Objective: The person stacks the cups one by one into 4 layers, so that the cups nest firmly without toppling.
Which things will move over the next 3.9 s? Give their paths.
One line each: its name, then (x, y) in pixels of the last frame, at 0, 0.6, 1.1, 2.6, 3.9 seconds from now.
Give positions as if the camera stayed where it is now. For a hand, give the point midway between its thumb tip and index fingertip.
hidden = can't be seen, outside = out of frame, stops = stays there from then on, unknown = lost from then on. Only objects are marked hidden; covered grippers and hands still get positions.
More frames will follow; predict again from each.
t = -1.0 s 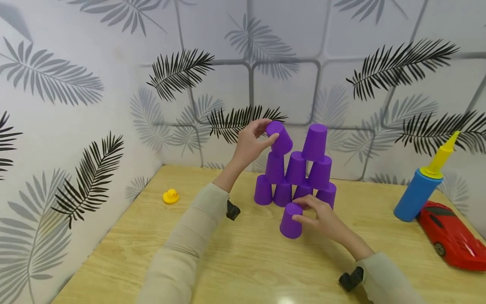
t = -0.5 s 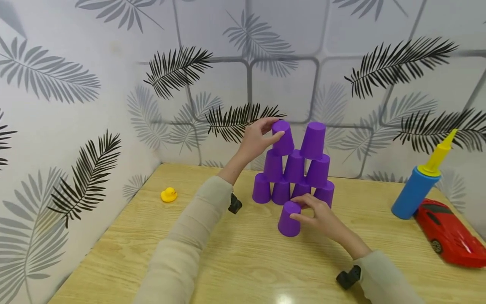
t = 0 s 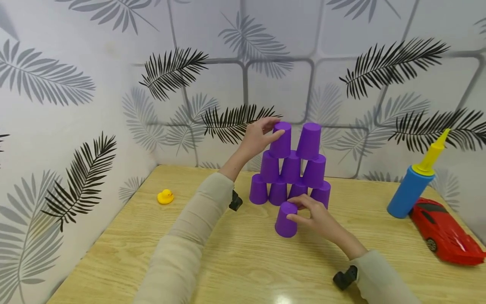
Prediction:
purple plastic cup: (286, 220) (287, 220) (291, 226) (320, 106) (300, 110)
left hand: (280, 128) (279, 129) (265, 138) (259, 178) (257, 179)
right hand: (286, 205) (285, 206) (291, 212) (327, 99) (300, 99)

